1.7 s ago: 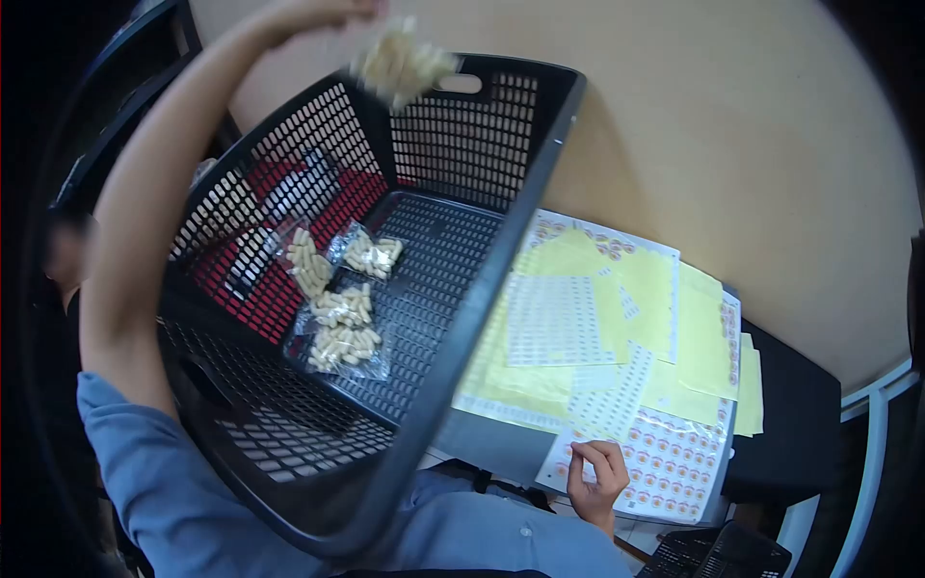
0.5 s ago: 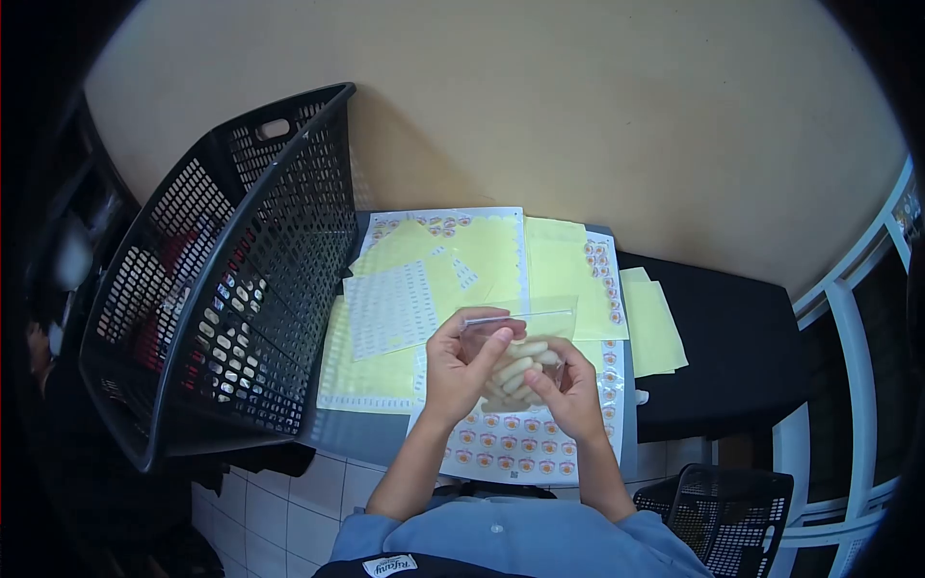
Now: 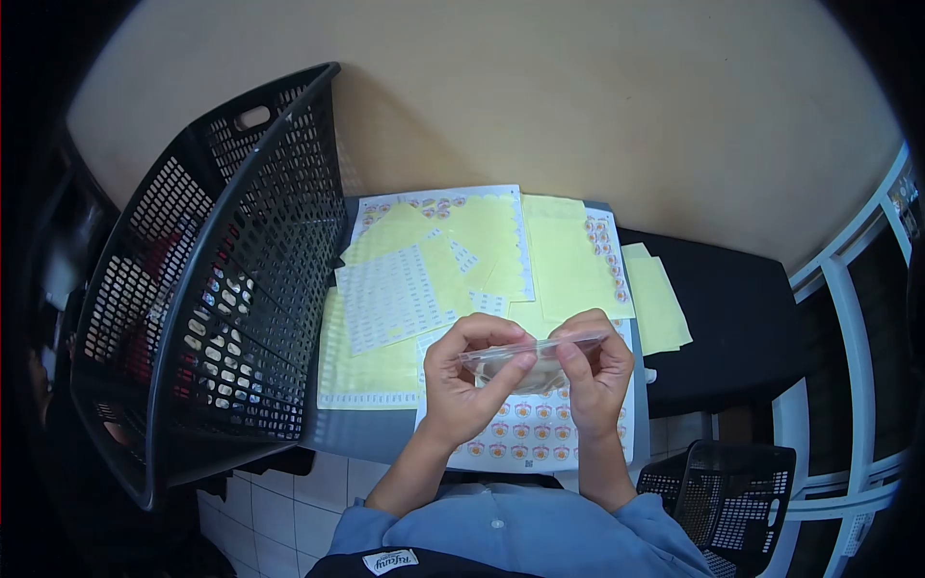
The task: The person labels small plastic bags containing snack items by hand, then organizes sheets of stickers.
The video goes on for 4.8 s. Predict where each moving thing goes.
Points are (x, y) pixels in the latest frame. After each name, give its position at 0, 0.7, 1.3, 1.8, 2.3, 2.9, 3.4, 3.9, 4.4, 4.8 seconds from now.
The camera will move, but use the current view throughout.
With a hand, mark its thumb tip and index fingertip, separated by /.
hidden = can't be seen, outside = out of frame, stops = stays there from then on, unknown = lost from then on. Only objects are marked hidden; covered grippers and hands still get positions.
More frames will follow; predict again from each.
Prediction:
clear zip bag of snacks: (523, 367) (494, 379) (465, 384) (460, 416) (457, 411) (471, 449) (383, 468) (371, 469) (395, 446) (408, 428)
left hand: (524, 353)/(511, 332) (498, 358)/(469, 321) (473, 364)/(426, 322) (466, 404)/(411, 348) (448, 417)/(401, 371) (430, 456)/(403, 430) (344, 440)/(331, 422) (373, 413)/(369, 395) (434, 402)/(428, 379) (480, 396)/(473, 370)
right hand: (553, 351)/(557, 340) (512, 356)/(517, 352) (482, 359)/(488, 356) (487, 406)/(492, 396) (493, 406)/(493, 402) (504, 450)/(505, 444) (438, 474)/(431, 457) (528, 356)/(520, 342) (567, 368)/(566, 350) (525, 353)/(534, 334)

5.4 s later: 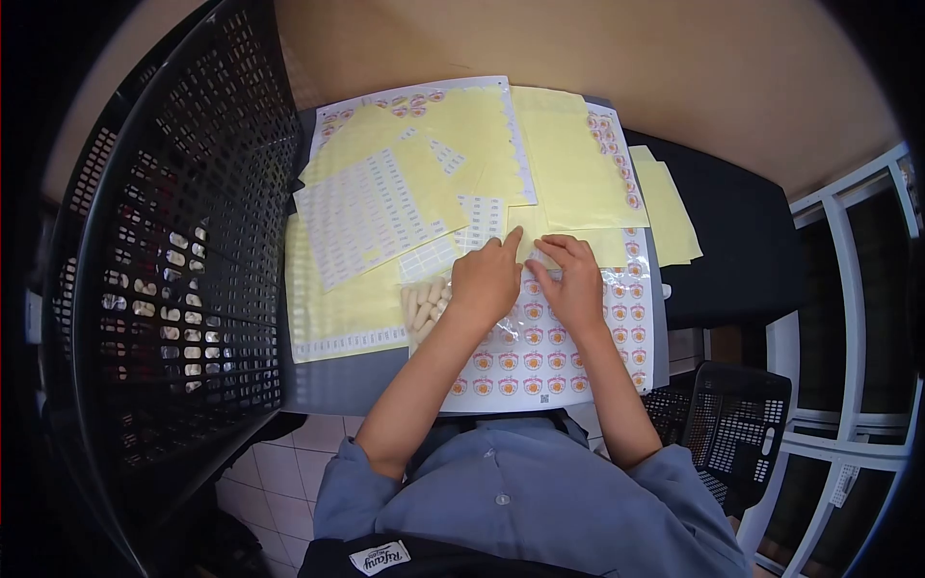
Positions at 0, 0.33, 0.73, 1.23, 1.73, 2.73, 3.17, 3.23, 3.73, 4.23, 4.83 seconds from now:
clear zip bag of snacks: (434, 306) (429, 302) (435, 295) (433, 291) (429, 293) (431, 285) (429, 283) (429, 283) (432, 280) (488, 270) (382, 287)
small white label: hidden hidden hidden hidden hidden (535, 243) (536, 242) (536, 243) (532, 245) (525, 218) (537, 368)
left hand: (517, 268)/(514, 230) (522, 275)/(515, 235) (530, 275)/(523, 240) (534, 264)/(522, 241) (532, 257)/(520, 243) (534, 251)/(523, 247) (532, 248)/(523, 246) (531, 248)/(522, 246) (530, 243)/(521, 242) (515, 217)/(497, 209) (536, 375)/(468, 342)
right hand: (536, 264)/(543, 243) (560, 266)/(568, 245) (609, 274)/(639, 248) (563, 289)/(568, 272) (549, 251)/(562, 260) (546, 247)/(556, 236) (548, 246)/(555, 233) (548, 247)/(555, 234) (547, 255)/(554, 244) (589, 290)/(589, 278) (556, 364)/(547, 370)

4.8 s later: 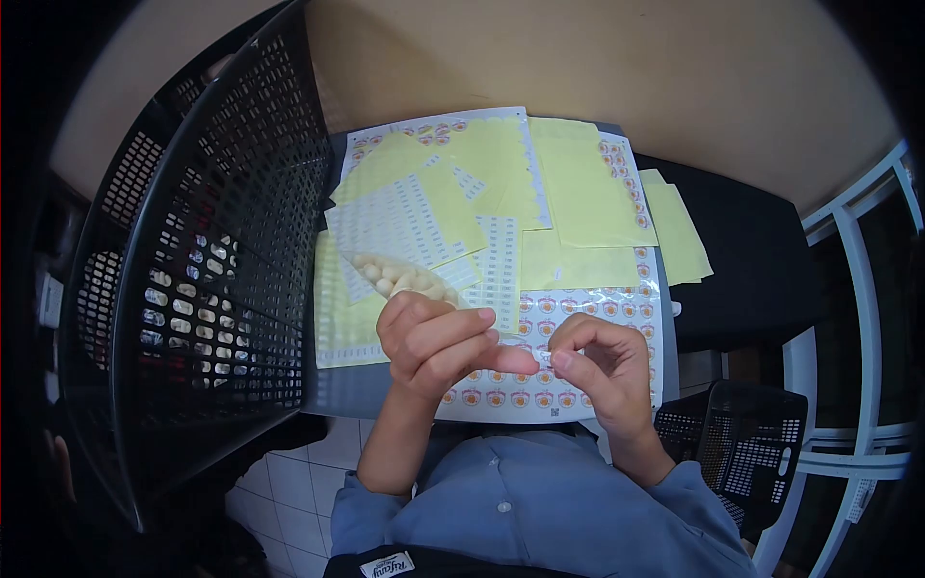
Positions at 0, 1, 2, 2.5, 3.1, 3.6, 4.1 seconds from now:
clear zip bag of snacks: (408, 280) (545, 329) (577, 302) (542, 316) (533, 298) (529, 298) (522, 302)
small white label: (542, 357) (618, 269) (546, 311) (505, 299) (497, 282) (493, 281) (487, 286)
left hand: (541, 364)/(480, 329) (531, 316)/(526, 281) (548, 325)/(555, 297) (511, 299)/(521, 297) (482, 280)/(502, 277) (480, 277)/(498, 278) (476, 283)/(496, 283)
right hand: (559, 355)/(552, 362) (597, 297)/(620, 267) (557, 310)/(571, 313) (629, 257)/(640, 255) (611, 171)/(619, 170) (620, 159)/(620, 158) (613, 160)/(613, 157)

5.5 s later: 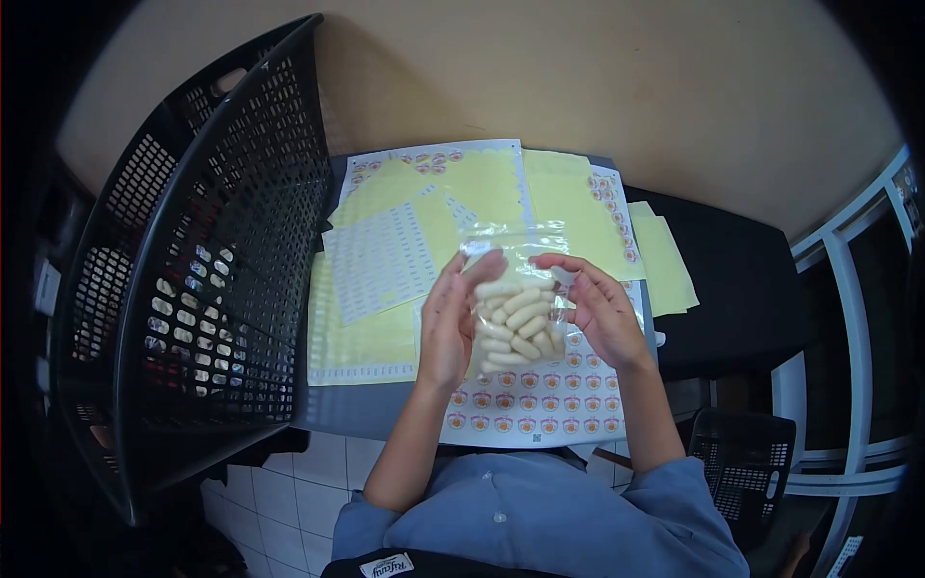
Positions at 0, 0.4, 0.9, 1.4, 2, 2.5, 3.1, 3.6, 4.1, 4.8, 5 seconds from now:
clear zip bag of snacks: (517, 306) (517, 311) (535, 317) (565, 316) (642, 301) (671, 266) (680, 185) stops
small white label: (478, 246) (475, 262) (497, 272) (540, 271) (638, 256) (678, 225) (683, 161) stops
round pink and orange logo sticker: (541, 263) (540, 335) (547, 337) (574, 334) (644, 317) (676, 275) (682, 191) stops
left hand: (465, 276)/(479, 251) (516, 346)/(506, 294) (530, 355)/(516, 300) (558, 348)/(542, 299) (620, 337)/(602, 286) (643, 326)/(607, 260) (423, 351)/(383, 328) (415, 338)/(378, 314) (399, 347)/(366, 321) (404, 304)/(381, 266) (418, 300)/(390, 263)
right hand: (574, 278)/(539, 267) (552, 343)/(558, 332) (554, 347)/(554, 344) (564, 375)/(569, 342) (630, 364)/(644, 324) (667, 296)/(694, 250) (674, 202)/(685, 195) (670, 283)/(683, 263) (667, 284)/(680, 272) (516, 306)/(525, 270) (476, 290)/(488, 254)

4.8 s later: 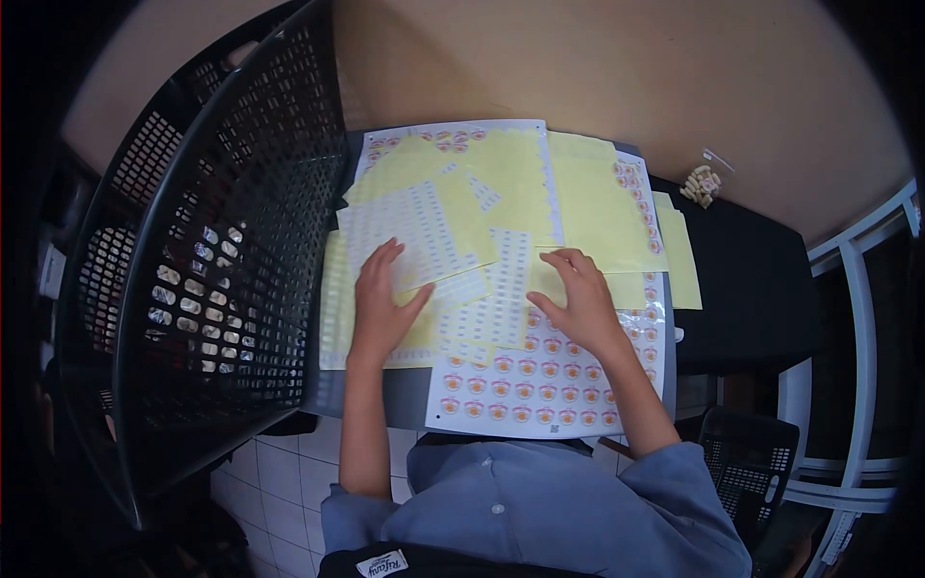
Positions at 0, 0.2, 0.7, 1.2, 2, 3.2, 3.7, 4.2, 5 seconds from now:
yellow sheet mostly filled with white labels: (415, 234) (414, 235) (369, 201) (386, 217) (383, 214) (369, 211) (358, 209) (385, 234) (377, 231)
yellow sheet half filled with white labels: (488, 301) (488, 301) (488, 301) (488, 301) (488, 301) (488, 301) (454, 277) (533, 232) (552, 181)
yellow sheet half filled with white labels: (481, 192) (481, 192) (481, 192) (481, 192) (428, 201) (401, 196) (376, 197) (436, 232) (436, 232)
yellow sheet of blank white labels: (461, 286) (461, 286) (461, 286) (461, 286) (461, 286) (400, 225) (358, 222) (394, 293) (394, 293)
yellow backing sheet with one row of labels: (347, 315) (347, 315) (347, 315) (347, 315) (347, 315) (338, 313) (340, 275) (332, 307) (332, 307)
left hand: (423, 288)/(400, 247) (437, 283)/(409, 243) (343, 250)/(358, 260) (383, 249)/(390, 237) (408, 261)/(398, 225) (383, 247)/(376, 232) (351, 254)/(359, 226) (404, 289)/(396, 252) (395, 260)/(396, 249)
right hand: (540, 294)/(550, 258) (499, 275)/(512, 239) (473, 244)/(489, 211) (453, 233)/(487, 179) (454, 191)/(463, 166) (414, 199)/(418, 183) (486, 273)/(506, 211) (582, 186)/(591, 165) (625, 184)/(631, 169)

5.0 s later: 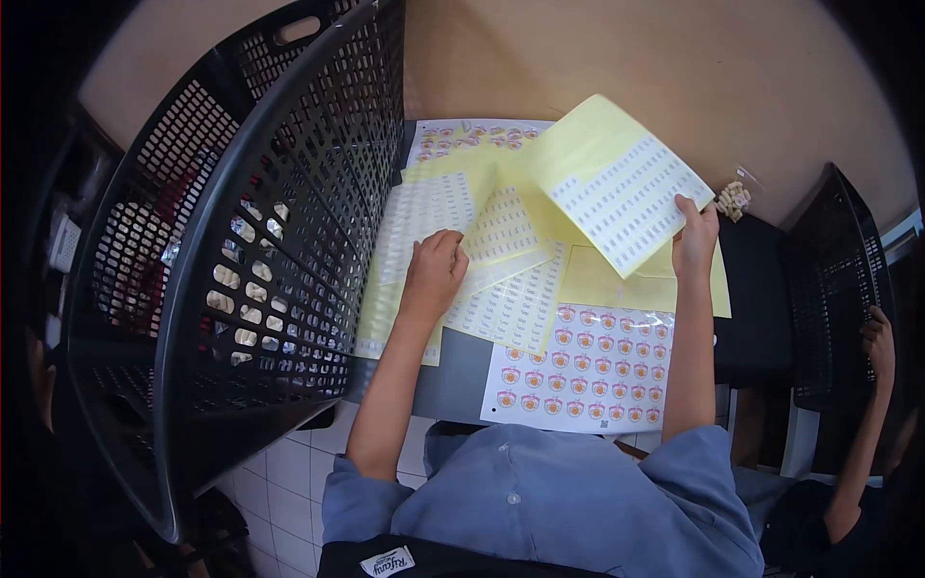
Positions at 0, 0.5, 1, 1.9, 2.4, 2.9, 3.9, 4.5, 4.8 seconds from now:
yellow sheet mostly filled with white labels: (434, 220) (478, 191) (541, 237) (651, 200) (643, 198) (594, 210) (620, 243) (585, 197) (566, 159)
yellow sheet half filled with white labels: (614, 185) (555, 244) (608, 248) hidden hidden hidden hidden hidden hidden
yellow sheet half filled with white labels: (502, 221) (502, 221) (502, 221) (502, 221) (498, 219) (494, 201) (593, 171) (562, 157) (542, 122)
yellow sheet of blank white labels: (503, 267) (503, 267) (503, 267) (503, 267) (503, 267) (503, 267) (503, 267) (481, 198) (455, 194)
left hand: (459, 249)/(458, 238) (468, 237)/(474, 221) (535, 300)/(541, 280) (498, 271)/(490, 233) (498, 262)/(492, 240) (499, 245)/(490, 236) (570, 266)/(578, 238) (515, 260)/(511, 241) (414, 237)/(422, 235)
right hand: (681, 194)/(685, 181) (619, 214)/(612, 210) (588, 242)/(602, 215) (691, 232)/(705, 225) (677, 238)/(700, 232) (617, 244)/(641, 237) (646, 232)/(661, 218) (620, 175)/(616, 169) (593, 146)/(589, 140)

